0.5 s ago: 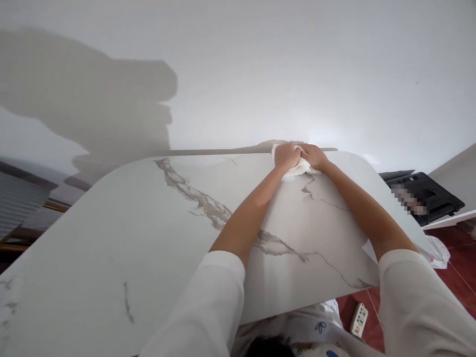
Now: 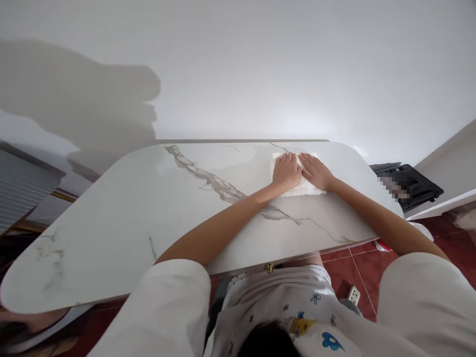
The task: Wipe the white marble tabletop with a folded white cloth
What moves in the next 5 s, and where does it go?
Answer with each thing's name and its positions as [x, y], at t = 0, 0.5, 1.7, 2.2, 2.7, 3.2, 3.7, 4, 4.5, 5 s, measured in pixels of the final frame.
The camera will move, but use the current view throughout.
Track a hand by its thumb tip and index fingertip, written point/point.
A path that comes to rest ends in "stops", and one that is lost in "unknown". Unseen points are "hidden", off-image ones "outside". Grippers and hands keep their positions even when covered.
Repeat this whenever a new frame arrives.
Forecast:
folded white cloth: [299, 176] [308, 214] [308, 156] [305, 149] [311, 172] [324, 217] [342, 197] [326, 167] [316, 148] [317, 155]
left hand: [298, 165]/[297, 156] [311, 204]/[306, 185] [310, 145]/[308, 140] [307, 139]/[306, 142] [312, 163]/[310, 154] [325, 207]/[318, 186] [346, 188]/[338, 173] [329, 159]/[327, 150] [319, 140]/[318, 142] [322, 148]/[321, 142]
right hand: [300, 168]/[297, 156] [313, 207]/[305, 186] [312, 147]/[309, 141] [310, 140]/[305, 139] [314, 164]/[310, 154] [326, 205]/[317, 186] [346, 187]/[338, 172] [330, 158]/[325, 149] [321, 139]/[316, 142] [324, 148]/[320, 141]

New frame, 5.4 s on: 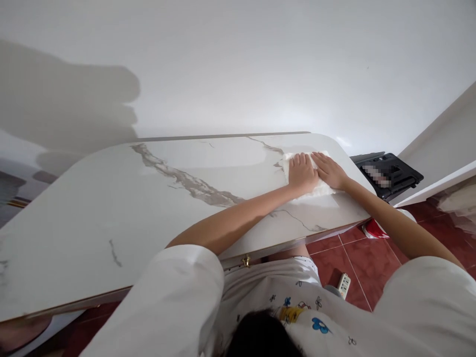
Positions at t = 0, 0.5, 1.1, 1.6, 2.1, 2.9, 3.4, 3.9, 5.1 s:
folded white cloth: [309, 177] [336, 202] [320, 166] [300, 142] [301, 148] [337, 198] [340, 168] [311, 146] [203, 148]
left hand: [312, 168]/[307, 155] [340, 193]/[331, 176] [325, 157]/[316, 147] [303, 136]/[301, 134] [305, 142]/[302, 134] [342, 191]/[334, 174] [345, 162]/[339, 150] [316, 141]/[313, 132] [199, 140]/[200, 134]
right hand: [314, 168]/[309, 155] [341, 192]/[331, 175] [325, 157]/[317, 147] [306, 135]/[300, 132] [308, 141]/[302, 135] [344, 190]/[335, 173] [346, 161]/[340, 151] [318, 139]/[314, 134] [204, 141]/[208, 133]

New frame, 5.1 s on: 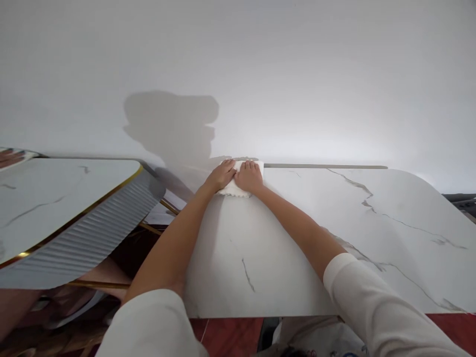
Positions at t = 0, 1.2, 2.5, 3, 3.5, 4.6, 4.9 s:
folded white cloth: [238, 178] [210, 272] [259, 175] [254, 190] [247, 262] [281, 176] [279, 175]
left hand: [235, 169]/[239, 162] [199, 262]/[214, 232] [256, 166]/[261, 165] [254, 183]/[258, 173] [243, 252]/[248, 226] [279, 168]/[281, 164] [279, 164]/[279, 168]
right hand: [238, 172]/[245, 162] [199, 274]/[213, 235] [259, 166]/[263, 165] [258, 185]/[263, 172] [246, 260]/[253, 228] [284, 167]/[284, 165] [284, 164]/[285, 166]

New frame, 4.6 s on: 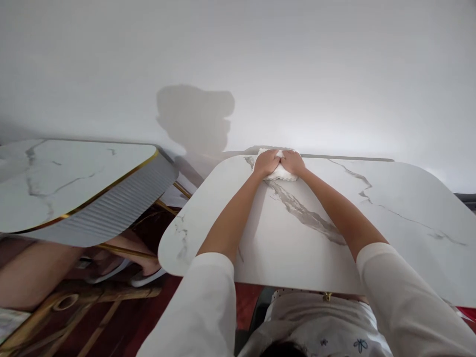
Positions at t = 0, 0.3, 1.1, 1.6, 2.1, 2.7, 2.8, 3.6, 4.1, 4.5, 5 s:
folded white cloth: [280, 166] [278, 165] [267, 226] [299, 249] [297, 178] [295, 165] [295, 165] [292, 236] [325, 227] [316, 176] [311, 164]
left hand: [277, 156]/[280, 154] [278, 153]/[279, 157] [264, 215]/[268, 197] [297, 237]/[298, 213] [296, 171]/[298, 167] [294, 154]/[295, 159] [294, 155]/[295, 158] [290, 223]/[291, 203] [324, 218]/[323, 198] [315, 167]/[318, 163] [312, 152]/[312, 158]
right hand: [282, 156]/[283, 154] [283, 153]/[284, 156] [270, 219]/[273, 197] [304, 241]/[301, 216] [302, 173]/[299, 162] [298, 154]/[298, 157] [299, 155]/[298, 156] [296, 227]/[297, 204] [333, 221]/[327, 200] [319, 169]/[317, 160] [314, 152]/[315, 155]

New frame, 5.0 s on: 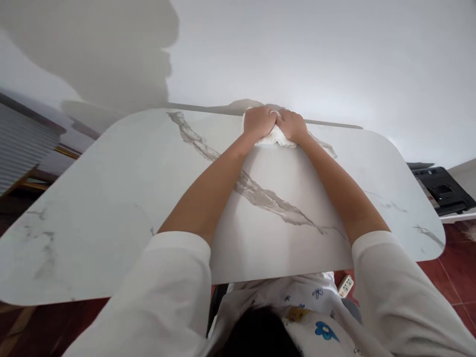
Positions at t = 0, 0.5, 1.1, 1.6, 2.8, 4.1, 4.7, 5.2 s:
folded white cloth: [273, 130] [271, 149] [281, 240] [292, 186] [284, 147] [306, 158] [300, 134] [298, 155]
left hand: [273, 113]/[274, 122] [271, 138]/[276, 128] [276, 229]/[276, 198] [291, 176]/[291, 160] [285, 136]/[287, 131] [308, 147]/[307, 139] [299, 118]/[301, 125] [300, 147]/[303, 134]
right hand: [276, 113]/[279, 118] [277, 143]/[279, 127] [285, 233]/[281, 202] [297, 179]/[293, 159] [289, 139]/[288, 126] [311, 151]/[308, 137] [303, 120]/[302, 127] [303, 149]/[303, 134]

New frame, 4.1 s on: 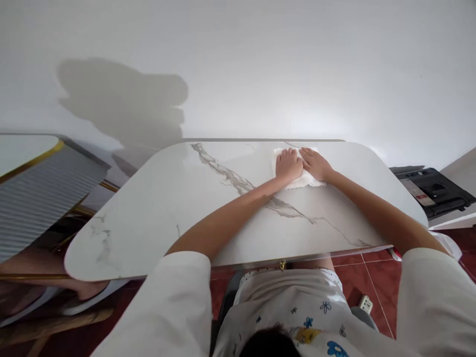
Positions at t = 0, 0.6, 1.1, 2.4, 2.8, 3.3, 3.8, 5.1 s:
folded white cloth: [298, 168] [292, 150] [291, 166] [318, 176] [305, 151] [307, 149] [310, 182] [325, 160]
left hand: [298, 158]/[297, 152] [290, 138]/[292, 143] [291, 158]/[293, 149] [320, 166]/[318, 158] [307, 140]/[308, 143] [307, 140]/[308, 142] [311, 173]/[313, 163] [329, 152]/[328, 145]
right hand: [301, 161]/[298, 151] [294, 139]/[294, 144] [295, 160]/[294, 149] [321, 166]/[319, 156] [310, 142]/[307, 142] [311, 141]/[307, 138] [316, 175]/[311, 162] [330, 152]/[325, 144]

